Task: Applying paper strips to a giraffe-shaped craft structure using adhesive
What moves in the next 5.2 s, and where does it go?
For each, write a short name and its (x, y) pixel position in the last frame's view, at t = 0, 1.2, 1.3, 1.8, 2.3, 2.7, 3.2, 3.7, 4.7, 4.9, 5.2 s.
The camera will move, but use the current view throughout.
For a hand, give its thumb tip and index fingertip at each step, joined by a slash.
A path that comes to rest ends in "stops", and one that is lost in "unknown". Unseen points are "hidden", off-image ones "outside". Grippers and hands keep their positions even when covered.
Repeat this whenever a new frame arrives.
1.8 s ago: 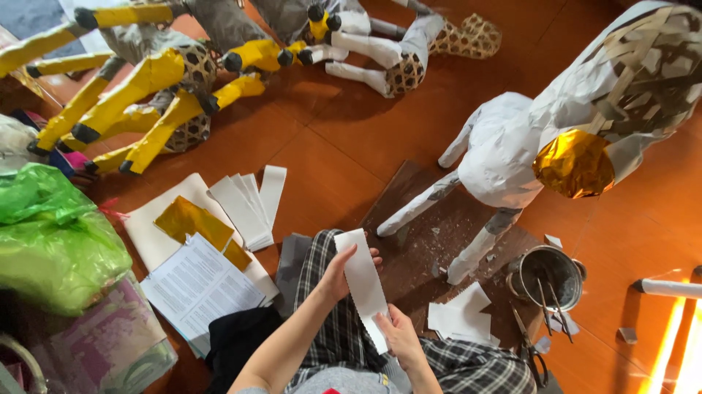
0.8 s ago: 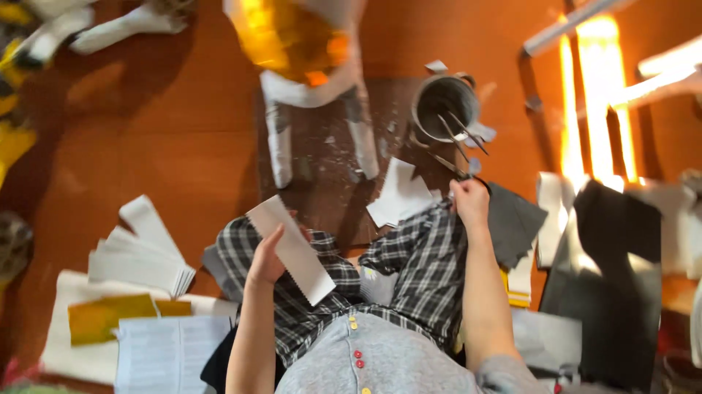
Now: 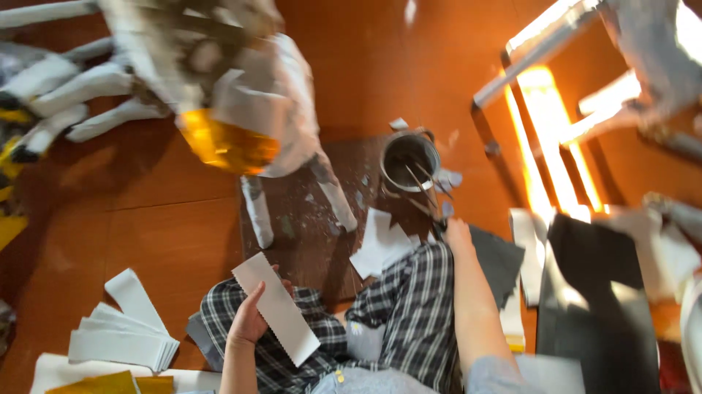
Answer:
white paper strip with zigzag edge: (276, 309) (268, 315) (261, 305) (215, 279) (220, 283) (224, 311) (238, 313) (249, 320) (256, 328) (283, 326) (302, 314)
black-handled pinking shears: (437, 219) (468, 244) (433, 246) (285, 311) (269, 322) (284, 327) (296, 318) (302, 315) (320, 272) (337, 259) (355, 253)
left hand: (264, 279)/(276, 266) (244, 290)/(270, 276) (243, 287)/(256, 272) (204, 290)/(188, 261) (207, 293)/(195, 262) (213, 305)/(214, 274) (233, 306)/(236, 277) (248, 308)/(254, 281) (256, 311)/(262, 283) (287, 309)/(296, 281) (299, 302)/(305, 275)
right hand: (449, 230)/(448, 223) (452, 239)/(454, 238) (430, 248)/(428, 242) (284, 351)/(275, 311) (272, 367)/(259, 319) (309, 348)/(273, 332) (322, 327)/(286, 324) (329, 322)/(293, 318) (317, 312)/(312, 269) (328, 295)/(330, 250) (341, 279)/(348, 238)

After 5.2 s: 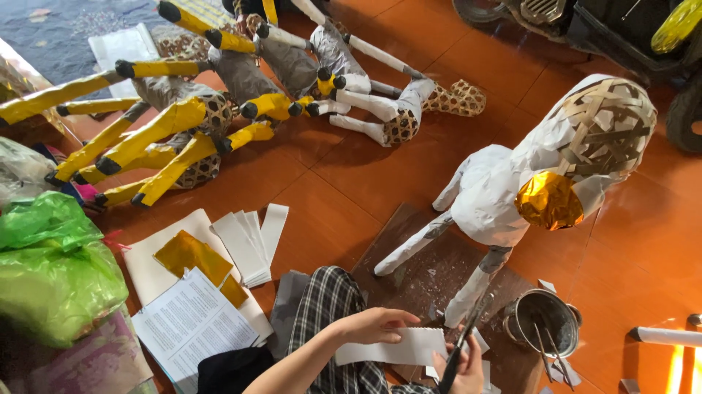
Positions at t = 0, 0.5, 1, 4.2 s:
white paper strip with zigzag edge: (392, 347) (392, 335) (370, 311) (361, 321)
black-handled pinking shears: (460, 346) (405, 355) (365, 368) (391, 361)
left hand: (398, 336)/(417, 322) (389, 311)/(408, 346) (381, 288)/(383, 299) (370, 326)/(361, 334)
right hand: (433, 354)/(463, 330) (392, 370)/(404, 332) (361, 392)/(362, 352) (412, 383)/(380, 357)

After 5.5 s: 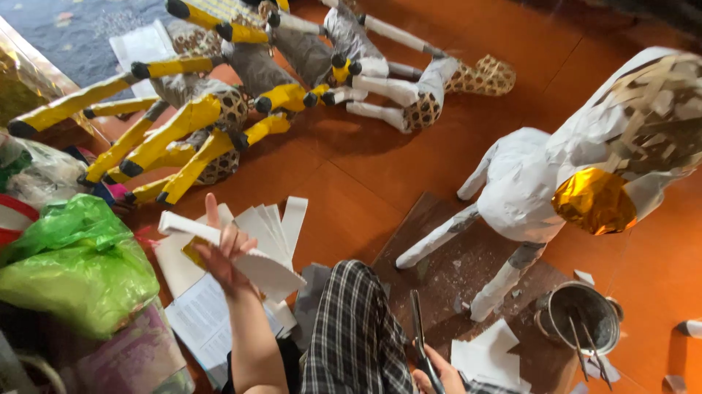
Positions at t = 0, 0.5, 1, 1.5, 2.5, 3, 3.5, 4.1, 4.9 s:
white paper strip with zigzag edge: (234, 252) (277, 265) (284, 256) (279, 253) (286, 241) (370, 308) (318, 244) (210, 176) (279, 259)
black-handled pinking shears: (420, 345) (451, 380) (490, 374) (505, 343) (510, 334) stops
left hand: (197, 247)/(211, 198) (249, 242)/(265, 224) (257, 232)/(273, 223) (255, 227)/(272, 227) (271, 225)/(276, 222) (380, 277)/(392, 290) (313, 221)/(328, 219) (191, 148)/(194, 146) (270, 246)/(270, 246)
right hand: (415, 367)/(414, 343) (439, 384)/outside (479, 365)/(477, 376) (486, 343)/(507, 354) (498, 350)/(508, 347) (467, 343)/(467, 362) (464, 349)/(466, 346) (461, 350)/(464, 347) (455, 354)/(459, 352)

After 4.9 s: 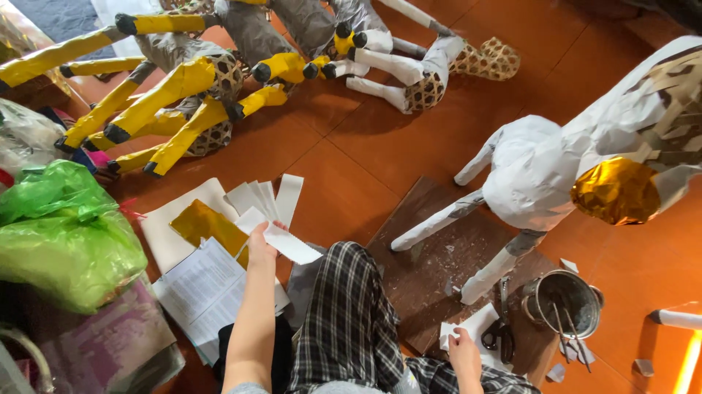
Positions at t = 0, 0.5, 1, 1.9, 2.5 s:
white paper strip with zigzag edge: (279, 236) (253, 188) (316, 163) (421, 339) (458, 342)
left hand: (269, 222)/(269, 222) (249, 172)/(249, 168) (315, 140)/(328, 143) (447, 330)/(450, 339) (423, 341)/(428, 331)
right hand: (451, 335)/(454, 332) (452, 331)/(453, 331) (449, 327)/(449, 320) (465, 334)/(443, 329) (484, 363)/(487, 357)

